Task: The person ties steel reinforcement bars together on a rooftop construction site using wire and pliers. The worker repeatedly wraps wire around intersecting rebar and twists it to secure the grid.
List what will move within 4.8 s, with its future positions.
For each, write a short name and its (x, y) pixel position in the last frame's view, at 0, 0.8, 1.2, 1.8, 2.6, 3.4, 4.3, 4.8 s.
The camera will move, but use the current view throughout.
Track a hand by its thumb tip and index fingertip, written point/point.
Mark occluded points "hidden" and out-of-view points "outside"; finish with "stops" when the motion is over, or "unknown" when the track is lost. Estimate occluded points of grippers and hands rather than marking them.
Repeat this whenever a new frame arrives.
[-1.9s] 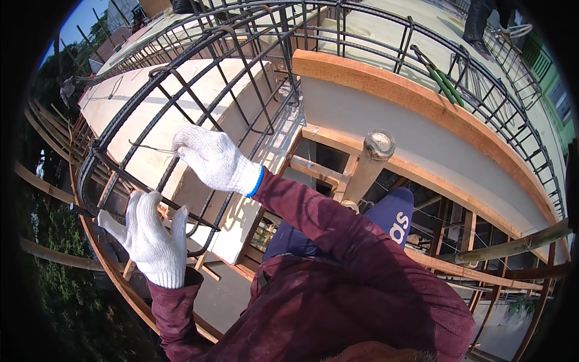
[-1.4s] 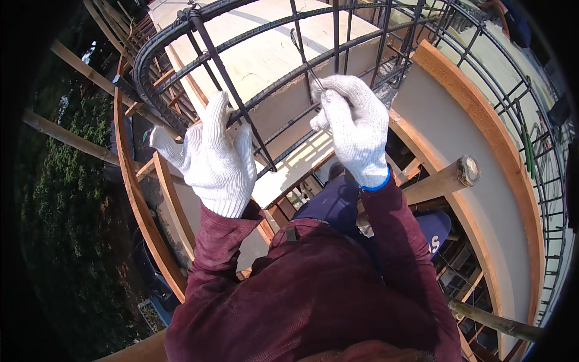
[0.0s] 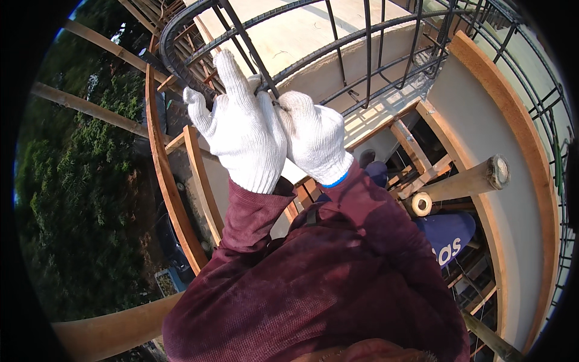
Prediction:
piece of thin tie wire: (277, 103) (291, 130) (295, 112) (296, 127) (281, 52) (291, 38) (278, 94) (289, 99)
left hand: (258, 94)/(220, 53) (258, 91)/(236, 53) (258, 92)/(247, 59) (255, 81)/(249, 62) (271, 85)/(258, 73) (274, 79)/(261, 76) (271, 101)/(264, 72) (280, 90)/(266, 71)
right hand: (280, 113)/(281, 98) (299, 133)/(300, 125) (340, 132)/(321, 114) (325, 137)/(313, 126) (307, 35)/(296, 29) (302, 86)/(290, 56) (286, 110)/(280, 98) (285, 77)/(285, 68)

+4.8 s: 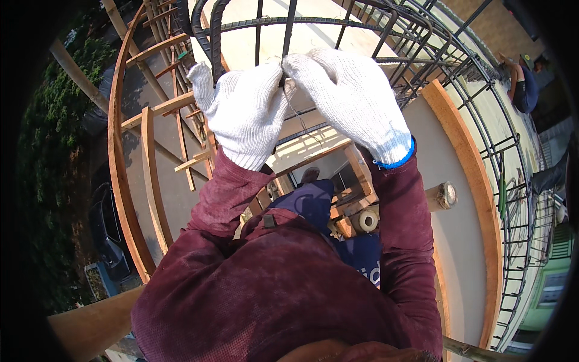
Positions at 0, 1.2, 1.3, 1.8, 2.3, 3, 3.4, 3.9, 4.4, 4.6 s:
green-handled pliers: (502, 188) (502, 188) (502, 188) (506, 184) (507, 184) (453, 193) (348, 176) (378, 137) (376, 129) (373, 128)
piece of thin tie wire: (291, 100) (289, 91) (288, 90) (303, 83) stops
left hand: (278, 90)/(278, 68) (276, 100)/(279, 70) (267, 96)/(268, 64) (265, 96)/(267, 56) (257, 122)/(230, 89) (215, 197)/(192, 135) (177, 75)/(176, 47) (226, 72)/(215, 48) (231, 81)/(218, 48) (229, 81)/(215, 48)
right hand: (299, 79)/(296, 71) (312, 82)/(298, 97) (304, 102)/(288, 109) (500, 183)/(510, 186) (502, 199)/(508, 185) (423, 234)/(418, 195) (365, 213)/(356, 167) (389, 190)/(378, 134) (397, 174)/(376, 121) (394, 170)/(375, 120)

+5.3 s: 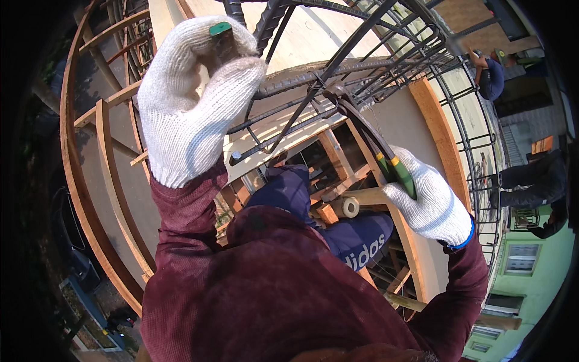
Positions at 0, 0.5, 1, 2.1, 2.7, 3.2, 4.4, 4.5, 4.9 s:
green-handled pliers: (373, 143) (380, 179) (420, 193) (379, 148) (376, 141) (375, 157) (368, 157) (367, 154) (406, 169)
left hand: (249, 70)/(233, 25) (314, 202)/(315, 163) (339, 91)/(353, 137) (369, 102)/(391, 129) (359, 83)/(387, 126) (363, 96)/(383, 135) (360, 106)/(382, 138) (359, 105)/(381, 136) (334, 121)/(360, 142)
right hand: (385, 188)/(378, 151) (375, 229)/(343, 207) (395, 227)/(365, 206) (394, 197)/(403, 159) (402, 188)/(420, 143) (392, 223)/(382, 196) (378, 218)/(362, 199) (375, 211)/(373, 183) (350, 206)/(325, 208)

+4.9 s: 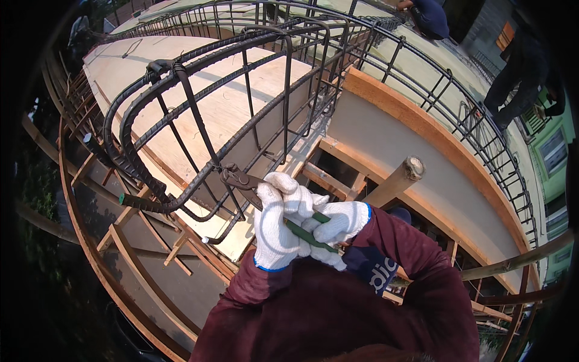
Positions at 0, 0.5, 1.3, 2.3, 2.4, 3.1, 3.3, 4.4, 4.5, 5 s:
green-handled pliers: (286, 214) (288, 213) (331, 222) (307, 147) (295, 139) (463, 129) (485, 89) (466, 92) stops
left hand: (255, 186)/(287, 188) (286, 198)/(283, 173) (319, 197)/(327, 196) (85, 154)/(89, 141) (87, 153)/(93, 144) (84, 149)/(76, 142) (91, 144)/(78, 139) (84, 151)/(82, 157) (73, 136)/(68, 143) outside
right hand: (320, 237)/(305, 248) (320, 251)/(309, 257) (347, 264)/(319, 237) (335, 192)/(331, 173) (327, 180)/(320, 158) (451, 165)/(450, 158) (476, 103)/(474, 99) (468, 85)/(465, 73) (433, 119)/(426, 102) (377, 158)/(376, 150)

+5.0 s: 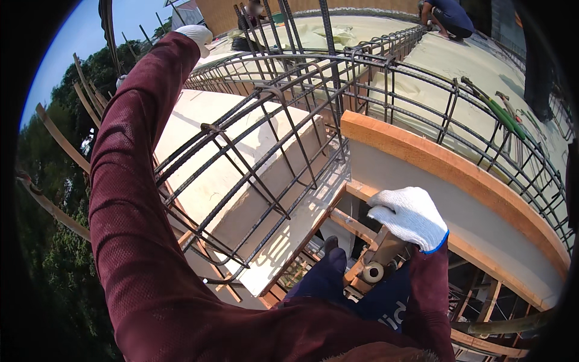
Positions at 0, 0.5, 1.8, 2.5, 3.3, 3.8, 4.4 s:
bundle of black tie wire: (244, 43) (244, 43) (244, 43) (251, 53) (197, 45) (295, 24) (238, 71)
left hand: (201, 53)/(206, 42) (234, 41)/(233, 34) (236, 58)/(239, 34) (242, 70)/(239, 62) (198, 25)/(199, 31) (301, 19)/(298, 26) (251, 32)/(253, 36)
right hand: (374, 214)/(377, 204) (369, 225)/(371, 212) (373, 226)/(375, 214) (370, 221)/(375, 210) (379, 209)/(380, 197) (375, 201)/(376, 194) (293, 32)/(297, 30)

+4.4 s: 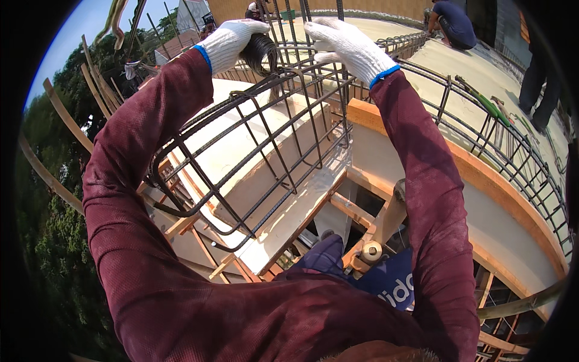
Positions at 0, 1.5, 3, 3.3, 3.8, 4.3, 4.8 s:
bundle of black tie wire: (259, 52) (228, 83) (262, 63) (276, 62) (274, 79) (248, 92) (248, 92)
piece of thin tie wire: hidden hidden hidden (310, 84) (370, 129) (469, 260) (415, 223)
left hand: (266, 24)/(266, 28) (268, 42)/(276, 44) (289, 67)/(282, 50) (284, 70)/(285, 57) (279, 81)/(281, 72) (252, 75)/(253, 53) (279, 290)/(318, 215)
right hand: (308, 25)/(307, 25) (293, 48)/(288, 44) (313, 59)/(314, 41) (329, 105)/(327, 78) (444, 166)/(450, 128) (522, 328)/(536, 315) (405, 263)/(407, 248)

